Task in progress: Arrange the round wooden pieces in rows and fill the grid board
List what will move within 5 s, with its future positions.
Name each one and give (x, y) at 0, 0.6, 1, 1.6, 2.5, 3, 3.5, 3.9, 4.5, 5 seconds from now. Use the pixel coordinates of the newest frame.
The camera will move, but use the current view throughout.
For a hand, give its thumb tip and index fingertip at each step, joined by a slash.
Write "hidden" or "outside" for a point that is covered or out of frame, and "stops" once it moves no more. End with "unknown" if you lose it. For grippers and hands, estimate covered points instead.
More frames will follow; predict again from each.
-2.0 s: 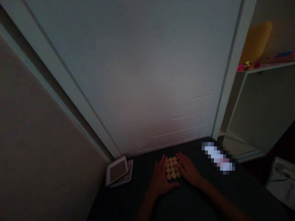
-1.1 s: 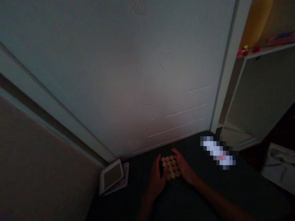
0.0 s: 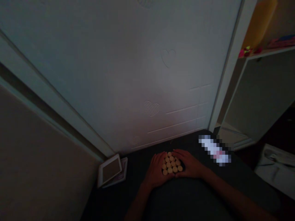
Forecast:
left hand: (173, 177)/(167, 154) (165, 174)/(159, 157) (166, 178)/(162, 161) (165, 177)/(165, 172) (164, 178)/(165, 172) (170, 176)/(171, 174) (165, 175)/(164, 172) (155, 170)/(155, 168) (154, 169)/(156, 166) (157, 170)/(157, 164)
right hand: (178, 180)/(173, 154) (184, 170)/(180, 156) (182, 174)/(178, 162) (182, 174)/(179, 172) (187, 172)/(184, 169) (179, 177)/(174, 173) (178, 176)/(175, 173) (187, 162)/(186, 160) (185, 162)/(184, 160) (183, 167)/(180, 164)

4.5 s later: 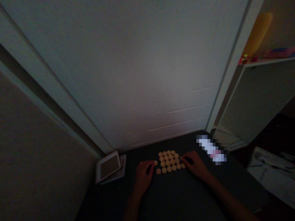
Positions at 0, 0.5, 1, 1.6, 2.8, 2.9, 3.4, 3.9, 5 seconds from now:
left hand: (154, 166)/(155, 163) (157, 167)/(157, 161) (163, 167)/(162, 163) (156, 159)/(155, 157) (162, 161)/(162, 159) (163, 162)/(162, 160) (153, 163)/(153, 162) (159, 155)/(160, 151) (171, 182)/(173, 180)
right hand: (184, 160)/(183, 158) (182, 164)/(179, 162) (178, 163)/(177, 162) (183, 155)/(182, 152) (178, 159)/(176, 155) (179, 158)/(177, 154) (186, 155)/(185, 153) (177, 153)/(174, 150) (180, 176)/(177, 173)

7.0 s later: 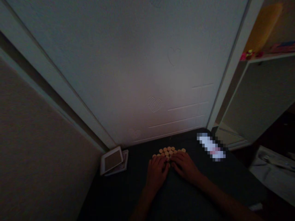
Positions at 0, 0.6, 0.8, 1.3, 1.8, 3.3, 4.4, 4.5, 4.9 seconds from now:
cluster of round wooden pieces: (169, 153) (169, 153) (169, 153) (169, 153) (169, 159) (169, 158) (174, 158) (174, 158) (169, 158)
left hand: (167, 165)/(168, 160) (166, 162)/(166, 162) (165, 162)/(165, 162) (167, 181)/(169, 178) (169, 157)/(169, 147) (164, 169)/(164, 157) (171, 154)/(174, 145) (171, 151)/(174, 143) (163, 157)/(167, 149)
right hand: (175, 165)/(171, 161) (175, 160)/(172, 158) (174, 161)/(173, 159) (176, 175)/(173, 172) (171, 156)/(167, 147) (173, 160)/(171, 147) (177, 157)/(176, 146) (176, 162)/(177, 148) (169, 166)/(173, 148)

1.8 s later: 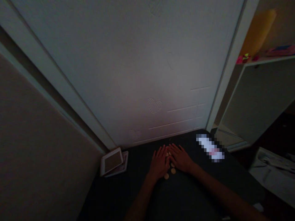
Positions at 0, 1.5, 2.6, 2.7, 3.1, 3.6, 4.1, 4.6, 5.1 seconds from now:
cluster of round wooden pieces: (169, 159) (168, 158) (173, 158) (173, 159) (169, 158) (166, 164) (165, 158) (163, 150) (162, 150)
left hand: (169, 157)/(168, 148) (164, 169)/(164, 158) (171, 154)/(173, 145) (170, 152)/(174, 144) (163, 158)/(166, 150) (170, 181)/(165, 158) (167, 169)/(163, 150) (167, 160)/(163, 144) (161, 160)/(158, 147)
right hand: (170, 157)/(166, 148) (172, 161)/(170, 148) (176, 158)/(176, 147) (175, 162)/(176, 149) (169, 166)/(172, 149) (167, 163)/(166, 150) (169, 168)/(164, 149) (166, 157)/(163, 143) (168, 164)/(165, 146)

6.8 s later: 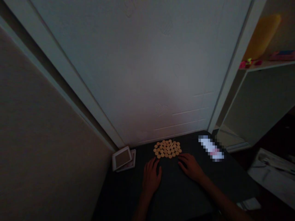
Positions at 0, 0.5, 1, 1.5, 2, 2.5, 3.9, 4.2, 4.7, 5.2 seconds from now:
round wooden piece: (180, 151) (180, 151) (180, 151) (180, 150) (182, 158) (182, 153) (183, 157) stops
left hand: (160, 168)/(160, 161) (167, 171)/(167, 160) (169, 169)/(168, 159) (168, 170)/(169, 162) stops
right hand: (181, 164)/(178, 159) (174, 166)/(170, 160) (176, 162)/(173, 158) (185, 157)/(180, 150) (183, 159)/(182, 156) (185, 151)/(183, 149) (184, 160)/(182, 156) (183, 158)/(182, 154) (184, 159)/(183, 154) (185, 160)/(184, 156)

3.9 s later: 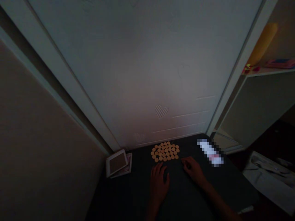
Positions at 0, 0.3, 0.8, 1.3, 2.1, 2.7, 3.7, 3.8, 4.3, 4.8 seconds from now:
round wooden piece: (173, 157) (173, 157) (173, 157) (173, 157) (173, 157) (173, 178) (157, 165) (160, 165) (171, 170) (171, 172)
left hand: (167, 174)/(167, 167) (166, 174)/(167, 167) (166, 175)/(167, 167) (166, 174)/(167, 167) (169, 168)/(169, 160) (173, 183)/(175, 177) (156, 162)/(156, 161) (159, 162)/(160, 162) (171, 170)/(171, 168) (169, 170)/(171, 170)
right hand: (184, 165)/(181, 160) (183, 162)/(181, 157) (183, 163)/(182, 158) (184, 164)/(183, 160) (188, 164)/(185, 158) (188, 162)/(186, 157) (184, 172)/(182, 169) (184, 172)/(182, 169) (174, 171)/(170, 168) (172, 175)/(170, 169)

